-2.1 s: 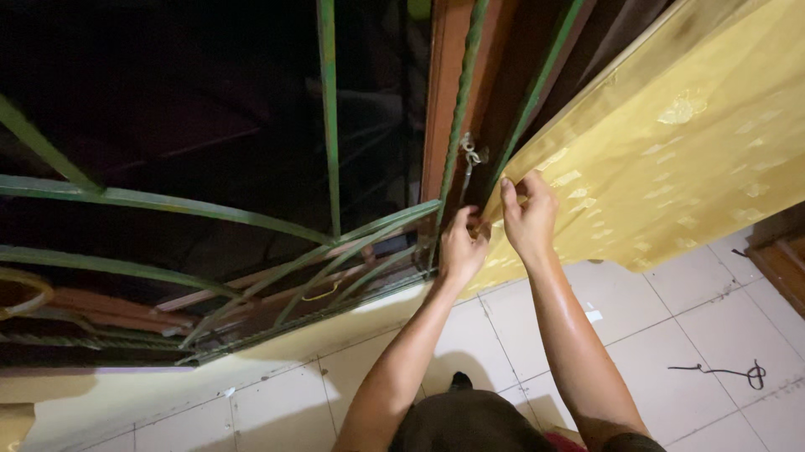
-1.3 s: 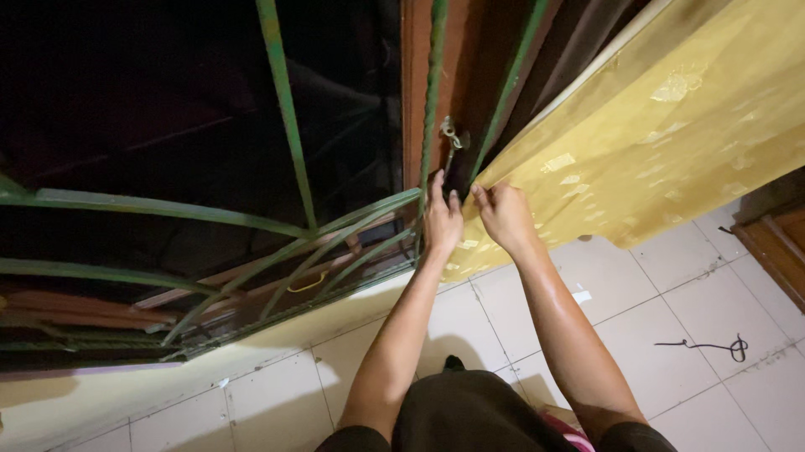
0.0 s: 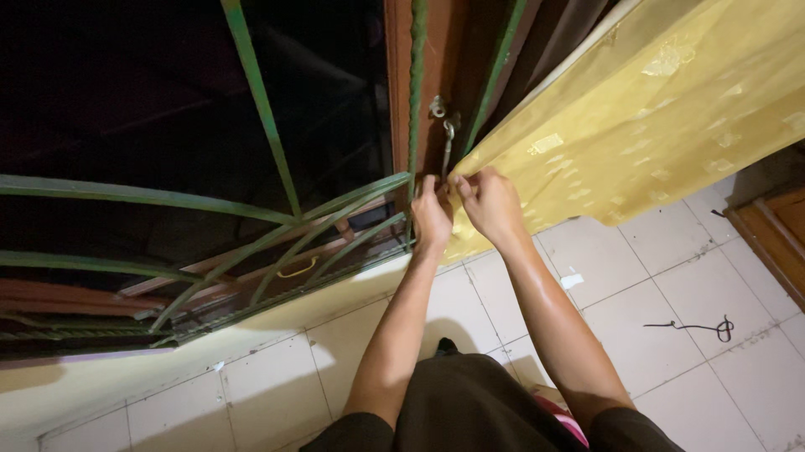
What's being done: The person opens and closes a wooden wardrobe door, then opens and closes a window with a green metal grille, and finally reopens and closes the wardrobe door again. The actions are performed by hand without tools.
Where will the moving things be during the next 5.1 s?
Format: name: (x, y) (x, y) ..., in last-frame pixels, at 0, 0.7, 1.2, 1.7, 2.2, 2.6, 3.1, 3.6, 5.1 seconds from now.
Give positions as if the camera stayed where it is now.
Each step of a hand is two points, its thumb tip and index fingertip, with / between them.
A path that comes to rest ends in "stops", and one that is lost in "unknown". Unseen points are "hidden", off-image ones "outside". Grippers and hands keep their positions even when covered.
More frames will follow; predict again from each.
yellow patterned curtain: (635, 123) (639, 121) (643, 128) (638, 129) (633, 131) (623, 127) (621, 125) (619, 127) outside
left hand: (441, 192)/(439, 179) (443, 200)/(434, 178) (443, 207)/(441, 189) (447, 208)/(442, 191) (441, 216)/(442, 209) (436, 209)/(437, 202) (442, 200)/(442, 195) (445, 206)/(436, 196) (541, 221)/(542, 213)
right hand: (458, 179)/(469, 186) (467, 189)/(474, 187) (462, 187)/(477, 200) (464, 188)/(476, 202) (456, 190)/(469, 209) (447, 184)/(453, 198) (453, 196)/(453, 192) (461, 203)/(461, 200) (553, 214)/(557, 204)

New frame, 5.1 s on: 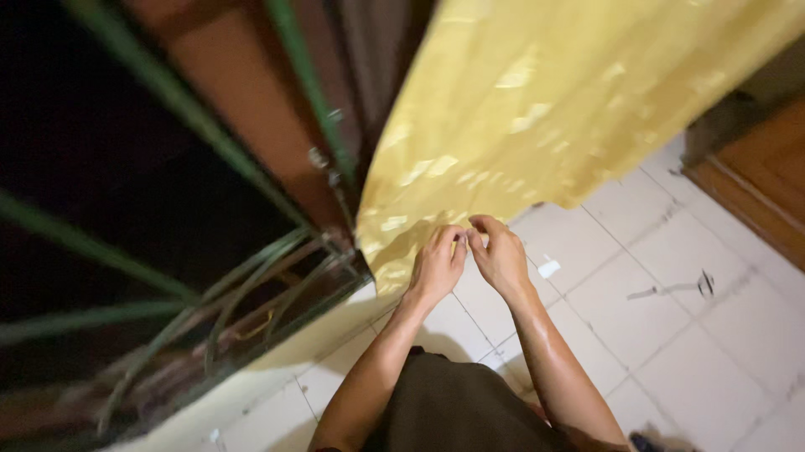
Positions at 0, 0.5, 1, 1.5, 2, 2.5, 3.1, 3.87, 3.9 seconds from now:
left hand: (461, 240)/(461, 231) (534, 236)/(542, 218) (671, 248)/(679, 239) (783, 243)/(786, 245) outside outside outside outside outside
right hand: (470, 230)/(475, 219) (545, 242)/(591, 218) (675, 259)/(740, 251) (799, 271)/outside outside outside outside outside outside

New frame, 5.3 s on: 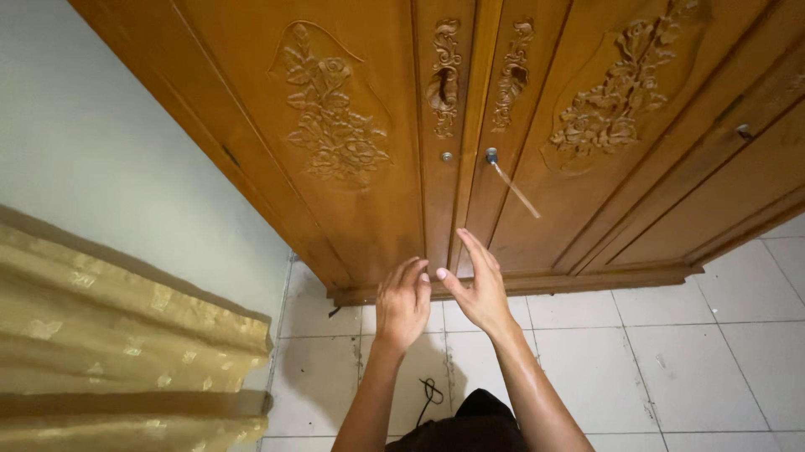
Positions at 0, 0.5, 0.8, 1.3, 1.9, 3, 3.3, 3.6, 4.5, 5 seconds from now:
carved wooden wardrobe door: (346, 116) (346, 116) (346, 116) (346, 116) (346, 116) (346, 116) (346, 116) (346, 116) (333, 150) (321, 171)
left hand: (424, 277)/(422, 261) (449, 210)/(449, 195) (461, 141)/(443, 125) (461, 102)/(434, 89) (459, 99)/(433, 93) (461, 120)/(437, 114) (461, 132)/(438, 123) (458, 148)/(432, 137) (440, 215)/(409, 195) (425, 255)/(386, 235)
right hand: (440, 272)/(460, 231) (466, 217)/(482, 176) (481, 186)/(488, 144) (479, 166)/(484, 125) (470, 154)/(480, 109) (464, 144)/(470, 119) (462, 152)/(467, 128) (464, 165)/(466, 140) (444, 229)/(447, 200) (430, 267)/(428, 243)

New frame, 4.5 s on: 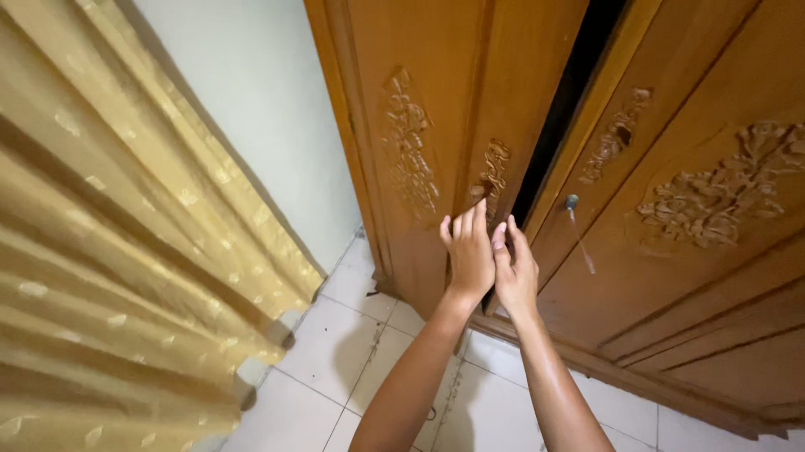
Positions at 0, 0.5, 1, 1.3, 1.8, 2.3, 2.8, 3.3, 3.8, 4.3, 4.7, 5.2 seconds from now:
carved wooden wardrobe door: (434, 151) (417, 163) (388, 154) (362, 155) (330, 151) (323, 161) (323, 165) (318, 156) (309, 150) (308, 147) (308, 141) (316, 142)
left hand: (500, 228)/(481, 202) (473, 255)/(448, 225) (423, 275)/(398, 244) (376, 288)/(351, 253) (298, 291)/(271, 256) (251, 283)/(228, 251) (238, 276)/(217, 248) (213, 265)/(198, 240) (196, 241)/(179, 220) (179, 219)/(166, 197) (173, 202)/(160, 182) (164, 196)/(151, 176)
right hand: (498, 241)/(512, 220) (472, 267)/(480, 249) (432, 283)/(432, 263) (389, 293)/(383, 271) (303, 297)/(304, 278) (263, 292)/(266, 274) (241, 281)/(244, 269) (216, 269)/(224, 259) (192, 248)/(201, 238) (174, 225)/(186, 216) (168, 211)/(180, 200) (171, 206)/(190, 199)

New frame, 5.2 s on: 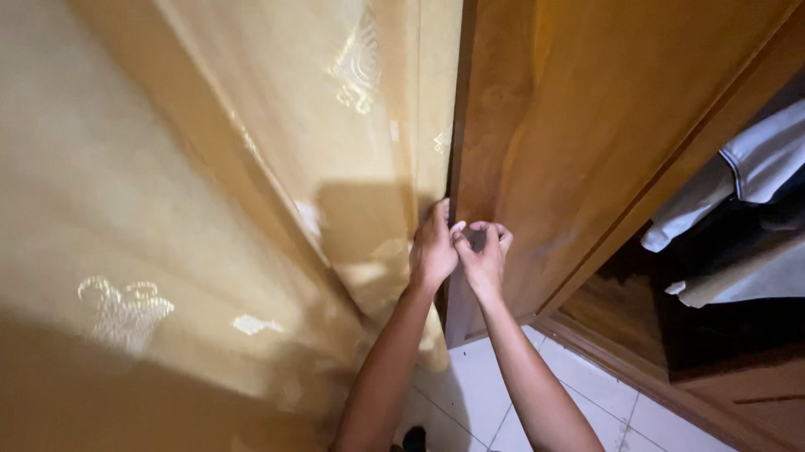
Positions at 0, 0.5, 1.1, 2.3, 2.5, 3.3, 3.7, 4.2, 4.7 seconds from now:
carved wooden wardrobe door: (579, 163) (555, 154) (558, 149) (557, 156) (546, 156) (608, 197) (673, 231) (723, 261) (752, 285)
left hand: (456, 225)/(445, 198) (442, 206)/(433, 177) (448, 207)/(440, 181) (448, 209)/(435, 185) (453, 219)/(440, 199) (524, 318)/(519, 282) (586, 366)/(584, 328) (625, 387)/(628, 362) (667, 400)/(671, 370)
right hand: (456, 236)/(473, 229) (445, 216)/(464, 210) (445, 208)/(472, 194) (449, 214)/(485, 203) (453, 222)/(489, 211) (502, 306)/(559, 287) (572, 363)/(602, 346) (628, 386)/(679, 366) (681, 408)/(722, 385)

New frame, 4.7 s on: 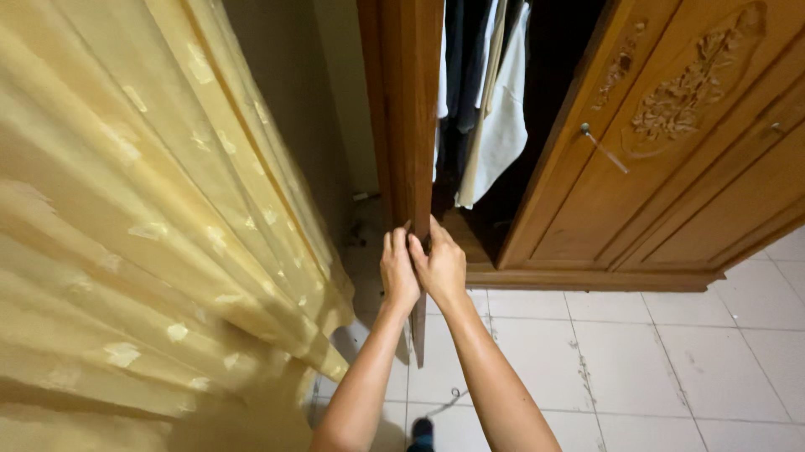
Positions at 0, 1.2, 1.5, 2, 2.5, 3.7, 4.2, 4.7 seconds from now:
carved wooden wardrobe door: (405, 144) (483, 125) (482, 122) (489, 116) (499, 107) (508, 86) (505, 83) (508, 73)
left hand: (413, 240)/(408, 222) (523, 196)/(512, 176) (551, 184)/(527, 162) (564, 171)/(540, 151) (576, 154)/(557, 136) (589, 111)/(575, 98) (589, 97)/(575, 84) (583, 85)/(571, 74)
right hand: (412, 235)/(425, 210) (528, 202)/(531, 188) (535, 204)/(535, 200) (548, 189)/(558, 177) (564, 172)/(571, 163) (579, 130)/(578, 122) (577, 118)/(576, 111) (567, 112)/(576, 106)

